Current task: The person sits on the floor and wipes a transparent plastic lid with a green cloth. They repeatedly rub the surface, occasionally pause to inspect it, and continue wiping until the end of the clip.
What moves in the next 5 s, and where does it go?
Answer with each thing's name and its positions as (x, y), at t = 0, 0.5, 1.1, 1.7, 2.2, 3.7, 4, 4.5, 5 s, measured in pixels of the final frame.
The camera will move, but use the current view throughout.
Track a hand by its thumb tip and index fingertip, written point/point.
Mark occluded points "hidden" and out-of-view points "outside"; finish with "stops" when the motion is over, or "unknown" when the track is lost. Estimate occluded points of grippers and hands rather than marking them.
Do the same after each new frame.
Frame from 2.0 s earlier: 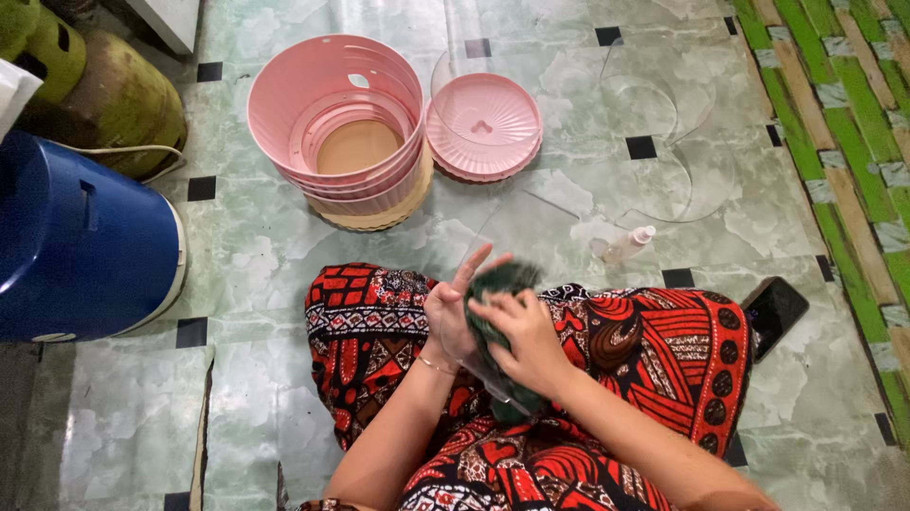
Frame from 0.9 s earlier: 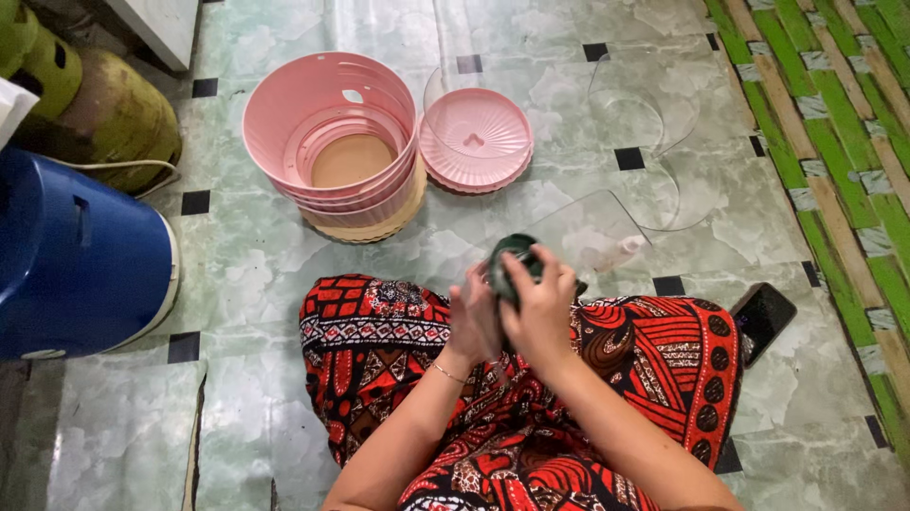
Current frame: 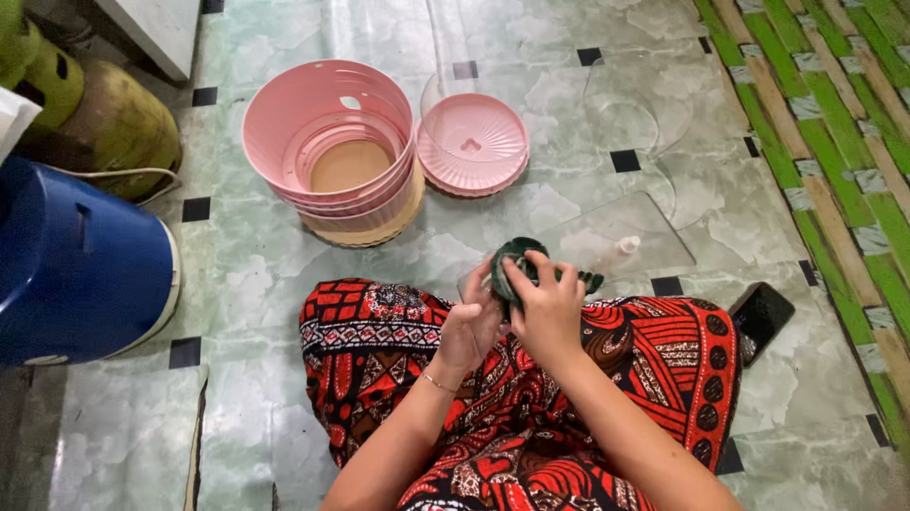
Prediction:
clear curved plastic lid: (576, 263) (582, 264) (593, 273) (572, 263) (584, 270) (560, 270) (559, 264) (546, 327) (536, 299)
dark green cloth: (522, 273) (529, 272) (491, 301) (488, 348) (482, 327) (506, 295) (551, 264) (486, 364) (487, 368)
left hand: (475, 307)/(498, 258) (475, 302)/(503, 251) (469, 288)/(509, 252) (462, 292)/(492, 246) (434, 284)/(507, 244) (508, 318)/(486, 253) (525, 325)/(497, 270) (434, 307)/(503, 316) (447, 310)/(498, 300)
right hand: (515, 301)/(504, 259) (517, 308)/(509, 266) (499, 327)/(485, 287) (493, 353)/(473, 319) (486, 345)/(465, 310) (509, 320)/(504, 284) (543, 280)/(537, 243) (487, 372)/(462, 340) (481, 367)/(464, 337)

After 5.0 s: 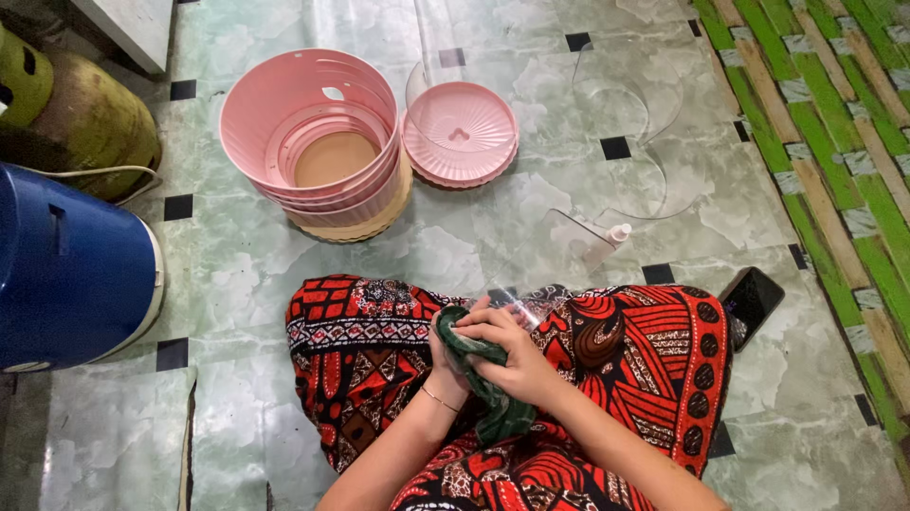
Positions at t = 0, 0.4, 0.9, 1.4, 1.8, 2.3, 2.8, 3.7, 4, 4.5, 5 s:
clear curved plastic lid: (526, 295) (516, 306) (509, 336) (509, 324) (506, 324) (505, 315) (513, 330) (518, 343) (493, 314) (482, 297) (502, 305)
dark green cloth: (478, 366) (492, 342) (497, 312) (505, 309) (500, 311) (495, 318) (518, 263) (551, 278) (555, 286) (525, 274) (532, 244)
left hand: (437, 309)/(488, 297) (450, 299)/(492, 293) (469, 309)/(505, 285) (461, 314)/(496, 271) (466, 317)/(496, 270) (454, 314)/(491, 262) (469, 331)/(494, 277) (476, 324)/(500, 275) (450, 319)/(473, 262) (440, 297)/(482, 261) (466, 315)/(493, 254)
right hand: (472, 365)/(454, 335) (489, 339)/(478, 307) (496, 328)/(488, 295) (514, 313)/(498, 284) (506, 319)/(490, 292) (506, 330)/(487, 301) (518, 286)/(501, 252) (525, 274)/(523, 263) (543, 244)/(559, 234) (509, 274)/(527, 239) (521, 259)/(527, 225)

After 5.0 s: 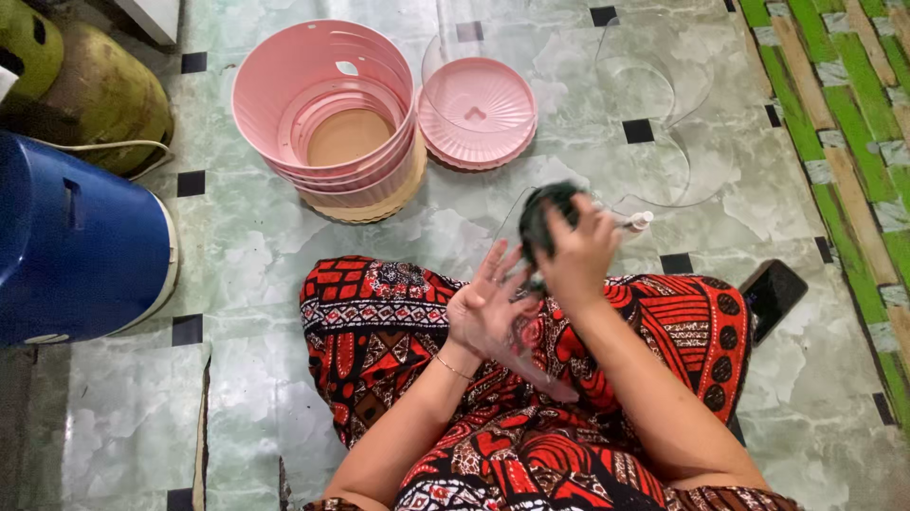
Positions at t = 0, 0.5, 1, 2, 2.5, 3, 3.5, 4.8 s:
clear curved plastic lid: (515, 291) (519, 294) (525, 292) (576, 232) (515, 233) (538, 240) (552, 259) (523, 279)
dark green cloth: (547, 230) (506, 277) (503, 319) (597, 313) (539, 260) (534, 232) (573, 240) (588, 267)
left hand: (477, 300)/(507, 239) (467, 296)/(496, 245) (469, 291)/(503, 248) (494, 275)/(516, 257) (511, 223)/(518, 187) (479, 253)/(543, 242) (488, 276)/(570, 255) (491, 261)/(568, 252)
right hand: (535, 245)/(542, 210) (516, 291)/(505, 261) (502, 324)/(492, 294) (594, 290)/(585, 263) (521, 269)/(538, 239) (515, 251)/(523, 218) (559, 234)/(567, 204) (571, 268)/(575, 231)

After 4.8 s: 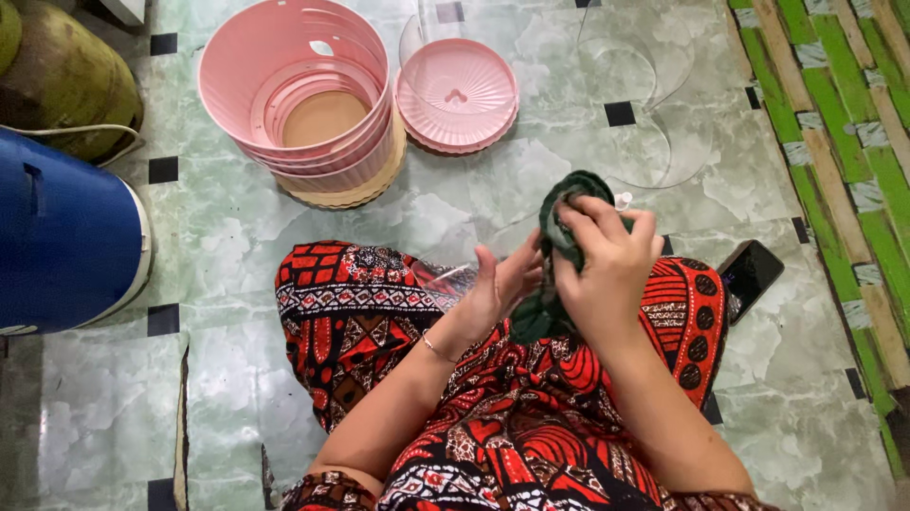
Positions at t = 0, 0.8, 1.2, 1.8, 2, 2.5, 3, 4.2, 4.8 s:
clear curved plastic lid: (505, 263) (493, 268) (487, 260) (457, 217) (446, 218) (448, 223) (468, 231) (469, 198) (467, 181)
dark green cloth: (569, 248) (524, 255) (521, 290) (565, 249) (549, 243) stops
small spray bottle: (621, 203) (621, 203) (621, 203) (621, 203) (621, 203) (605, 208) (552, 217) (518, 253) (534, 257)
left hand: (472, 244)/(550, 235) (478, 225)/(552, 211) (458, 247)/(542, 222) (387, 168)/(485, 141) (380, 169)/(478, 143) (397, 178)/(486, 158) (441, 209)/(517, 180) (404, 168)/(484, 129) (371, 150)/(432, 94)
right hand: (552, 250)/(555, 212) (515, 306)/(503, 270) (512, 329)/(496, 289) (568, 241)/(588, 218) (578, 224)/(603, 220) (586, 203)/(605, 189) (571, 202)/(549, 229) (539, 230)/(531, 257) (541, 240)/(536, 267)

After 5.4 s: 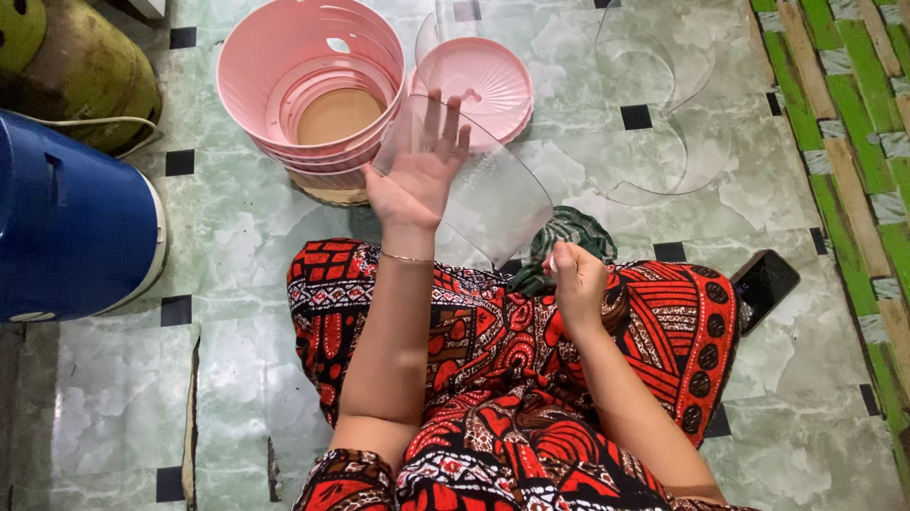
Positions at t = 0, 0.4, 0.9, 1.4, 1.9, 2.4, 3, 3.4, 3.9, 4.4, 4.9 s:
clear curved plastic lid: (462, 177) (461, 183) (478, 187) (472, 212) (478, 219) (503, 220) (486, 248) (492, 251) (491, 243) (482, 258) (489, 263)
dark green cloth: (566, 246) (566, 246) (566, 246) (566, 246) (548, 250) (484, 256) (537, 231) (554, 234) (506, 281) (500, 265) (490, 247)
small spray bottle: (556, 263) (548, 262) (552, 246) (652, 211) (650, 219) stops
left hand: (350, 156)/(407, 90) (355, 167)/(409, 98) (388, 161)/(454, 108) (417, 176)/(494, 145) (422, 179)/(498, 147) (452, 181)/(515, 132) (487, 225)/(532, 175) (475, 235)/(528, 190) (459, 220)/(520, 179) (501, 242)/(542, 199) (501, 223)/(559, 210)
right hand: (561, 243)/(548, 266) (545, 244)/(535, 262) (559, 233)/(550, 254) (629, 202)/(647, 187) (530, 252)/(543, 230) (510, 269)/(505, 235) (540, 230)/(546, 204) (544, 227)/(551, 197) (497, 281)/(494, 260) (509, 270)/(506, 248) (524, 245)/(524, 224)

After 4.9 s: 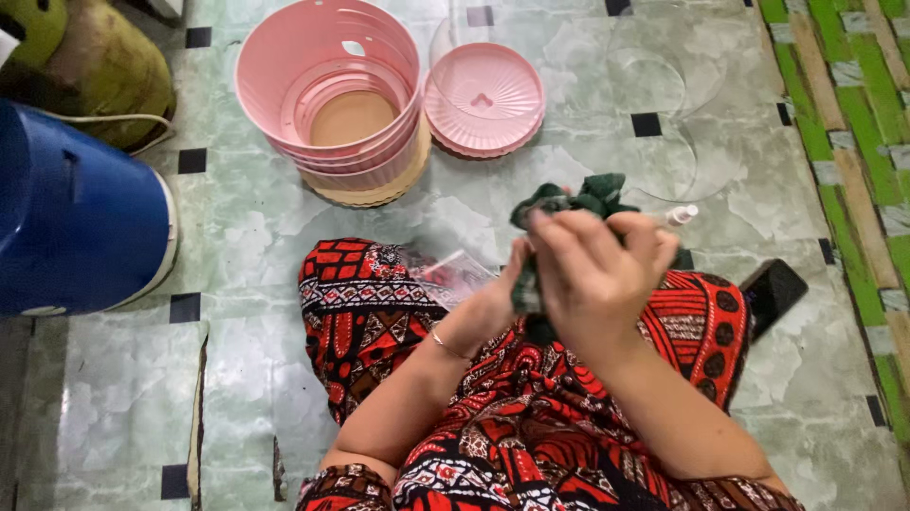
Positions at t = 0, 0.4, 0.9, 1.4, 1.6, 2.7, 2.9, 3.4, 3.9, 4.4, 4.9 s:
clear curved plastic lid: (505, 267) (517, 253) (512, 236) (510, 244) (505, 211) (496, 220) (534, 262) (484, 237) (479, 227) (491, 229) (488, 228)
dark green cloth: (562, 238) (548, 292) (528, 276) (566, 237) (517, 281) (529, 273) (564, 220) (534, 283) (523, 278) (543, 292) (567, 276)
left hand: (519, 227)/(576, 215) (478, 217)/(546, 174) (458, 221)/(518, 163) (491, 222)/(525, 170) (438, 189)/(484, 135) (454, 213)/(533, 189) (483, 236)/(561, 230) (448, 214)/(525, 202) (429, 200)/(500, 175) (418, 208)/(461, 170) (450, 215)/(496, 175)
right hand: (542, 249)/(544, 228) (525, 323)/(516, 304) (512, 268)/(507, 246) (553, 208)/(555, 185) (517, 269)/(515, 249) (502, 294)/(505, 267) (527, 196)/(544, 151) (504, 339)/(514, 317) (494, 314)/(507, 284) (505, 325)/(514, 302) (530, 291)/(543, 263)

